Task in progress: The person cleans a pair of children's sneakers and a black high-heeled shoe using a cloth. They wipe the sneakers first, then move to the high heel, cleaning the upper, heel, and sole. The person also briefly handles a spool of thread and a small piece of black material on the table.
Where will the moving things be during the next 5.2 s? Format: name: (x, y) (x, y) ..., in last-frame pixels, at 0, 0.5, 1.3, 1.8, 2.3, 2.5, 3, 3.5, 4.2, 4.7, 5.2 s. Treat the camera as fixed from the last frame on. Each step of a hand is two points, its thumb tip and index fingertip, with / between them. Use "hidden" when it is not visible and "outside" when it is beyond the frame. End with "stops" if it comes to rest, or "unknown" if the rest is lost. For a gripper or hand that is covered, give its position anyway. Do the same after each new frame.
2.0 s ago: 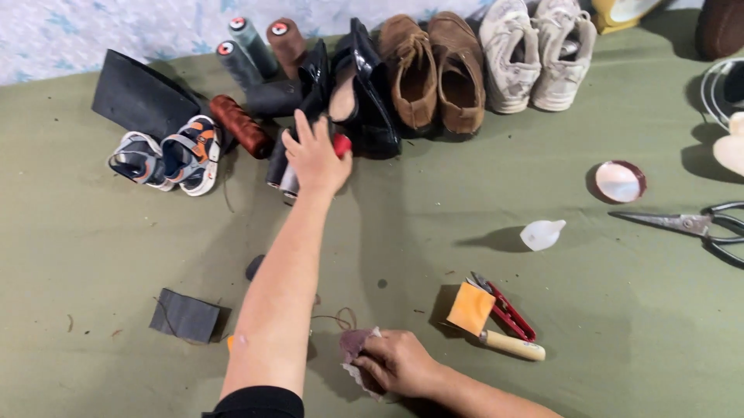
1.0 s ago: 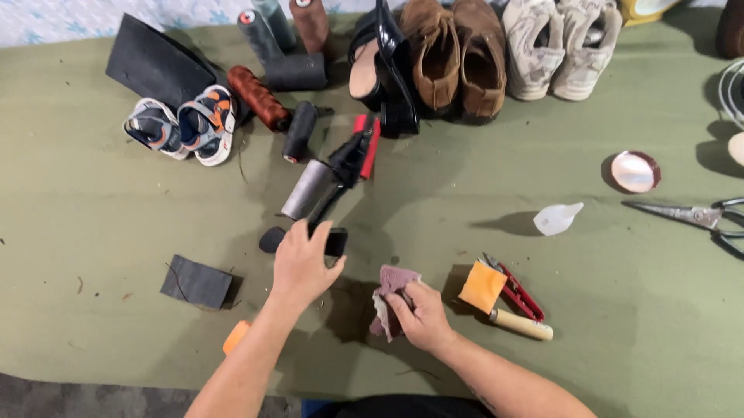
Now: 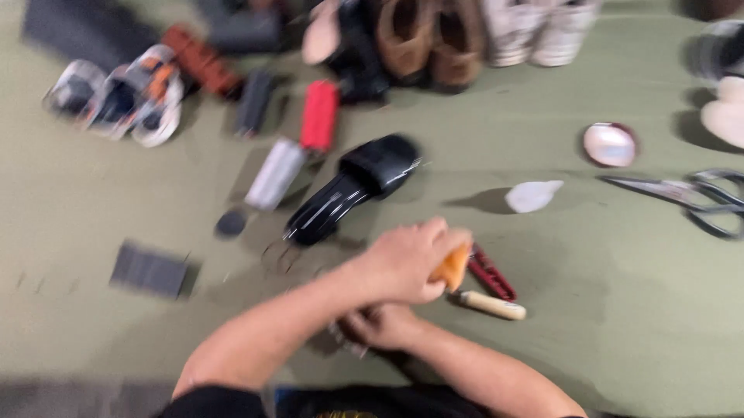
mauve cleaning cloth: (346, 334) (355, 308) (333, 318) (341, 309) (349, 299) (348, 299) (373, 311) (635, 337) outside hidden hidden
large orange wax block: (453, 265) (275, 340) (357, 235) (558, 70) (503, 106) stops
left hand: (445, 286)/(464, 239) (277, 361)/(273, 322) (364, 259)/(350, 195) (577, 93)/(599, 26) (331, 152)/(321, 130) (317, 274)/(317, 263) (371, 320)/(369, 297) (396, 326)/(397, 313) (400, 317)/(400, 307) stops
right hand: (347, 311)/(342, 304) (357, 304)/(362, 313) (336, 313)/(326, 311) (348, 301)/(358, 315) (345, 296)/(336, 304) (344, 294)/(338, 294) (372, 314)/(364, 278) (664, 336)/(676, 306) outside unknown

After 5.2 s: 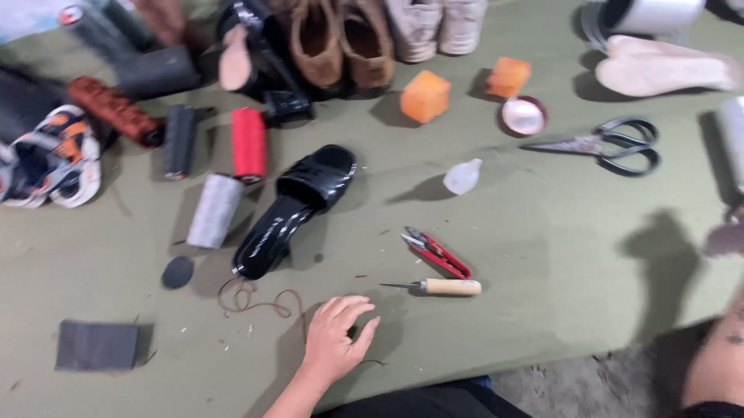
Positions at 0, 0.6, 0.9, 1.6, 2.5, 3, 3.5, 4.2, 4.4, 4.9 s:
black patent high-heeled sandal: (295, 209) (295, 209) (293, 212) (316, 217) stops
mauve cleaning cloth: hidden (416, 263) (374, 269) (325, 286) (345, 250) (324, 223) (320, 239) (321, 270) (319, 267) (333, 248)
left hand: (375, 320)/(371, 310) (284, 307)/(278, 304) (276, 277)/(225, 256) (308, 273)/(277, 253) (307, 277)/(281, 253) (307, 276)/(286, 251) (315, 272)/(290, 247) stops

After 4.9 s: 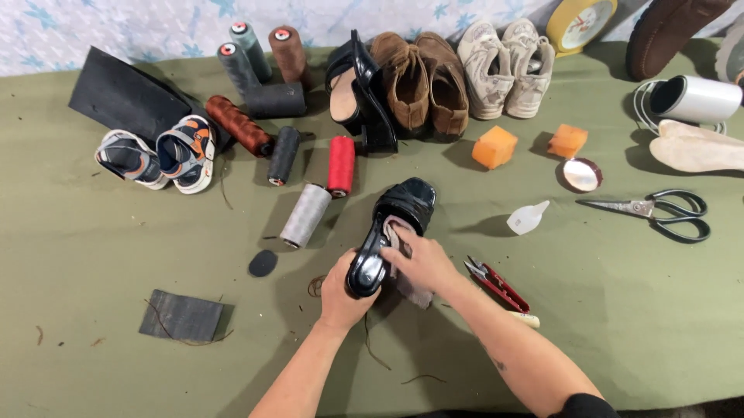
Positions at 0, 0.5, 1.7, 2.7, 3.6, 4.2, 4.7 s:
mauve cleaning cloth: (406, 261) (403, 270) (413, 262) (398, 249) (400, 266) (419, 292) (408, 257)
left hand: (378, 286)/(362, 257) (380, 283)/(362, 255) (378, 284)/(368, 265) (378, 286)/(366, 265) (381, 284)/(366, 262) (379, 290)/(371, 270) (377, 293)/(369, 272)
right hand: (382, 255)/(392, 232) (387, 272)/(382, 251) (386, 223)/(389, 217) (389, 251)/(387, 237) (394, 264)/(397, 246) (407, 279)/(405, 271) (397, 234)/(402, 225)

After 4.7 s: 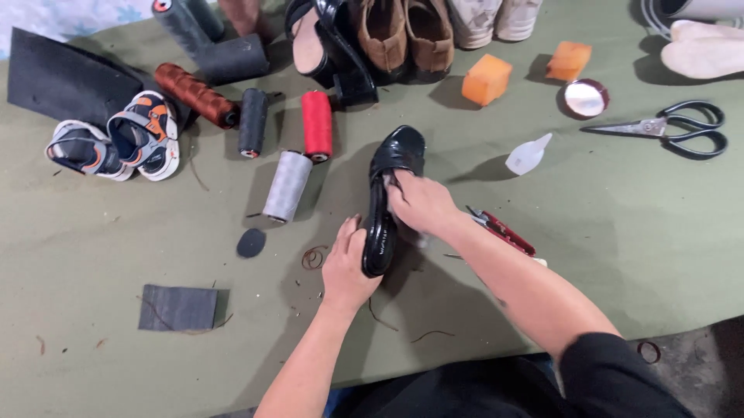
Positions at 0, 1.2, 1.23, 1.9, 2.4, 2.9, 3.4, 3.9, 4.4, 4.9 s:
black patent high-heeled sandal: (389, 197) (381, 196) (381, 195) (379, 194) (376, 197) (380, 196) (374, 192) (374, 192) (370, 195) (368, 193)
mauve cleaning cloth: (403, 215) (399, 229) (399, 240) (410, 225) (394, 223) (403, 229) (381, 263) (374, 273) (400, 228) (393, 241)
left hand: (376, 256)/(365, 236) (381, 255)/(357, 225) (383, 255)/(356, 224) (379, 254)/(352, 221) (378, 253)/(353, 225) (379, 253)/(354, 222) (372, 253)/(350, 226) stops
right hand: (389, 193)/(394, 182) (386, 211)/(382, 190) (384, 220)/(378, 197) (393, 208)/(386, 190) (379, 194)/(375, 174) (385, 211)/(380, 194) (372, 247)/(364, 226) (365, 263)/(353, 244) (392, 212)/(385, 195) (393, 243)/(390, 242)

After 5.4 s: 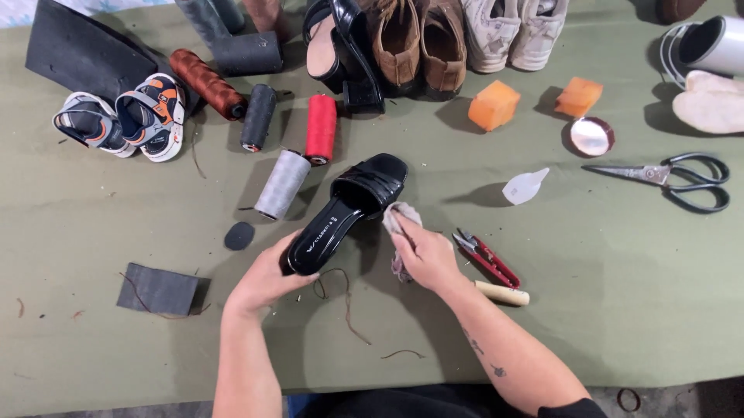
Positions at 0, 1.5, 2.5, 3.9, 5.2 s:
black patent high-heeled sandal: (345, 212) (350, 225) (344, 224) (350, 225) (356, 225)
mauve cleaning cloth: (401, 236) (411, 223) (411, 208) (404, 209) (412, 232)
left hand: (317, 281)/(308, 234) (394, 239)/(383, 223) (396, 237)/(380, 221) (391, 241)/(362, 188) (375, 253)/(360, 193)
right hand: (399, 236)/(396, 213) (411, 220)/(403, 203) (394, 192)/(385, 178) (406, 220)/(396, 200) (396, 198)/(402, 177)

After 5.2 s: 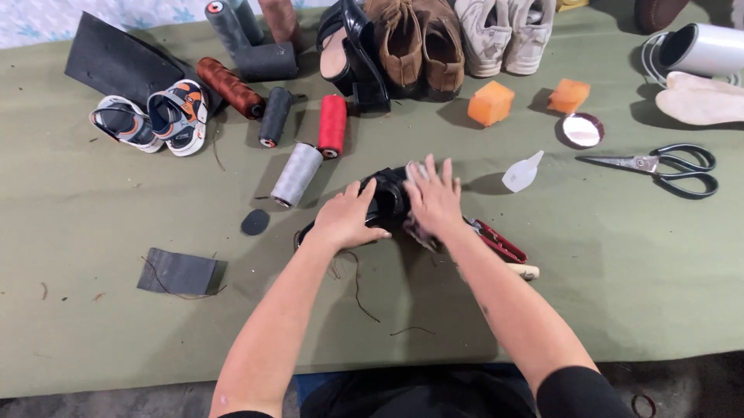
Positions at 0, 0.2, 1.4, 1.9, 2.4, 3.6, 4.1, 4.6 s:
mauve cleaning cloth: (418, 221) (401, 192) (435, 259) (414, 252) (542, 298) outside outside (617, 184)
right hand: (403, 187)/(409, 169) (386, 195)/(391, 178) (393, 267)/(382, 239) (398, 262)/(408, 250) (536, 281)/(550, 267) outside outside (647, 146)/(645, 133)

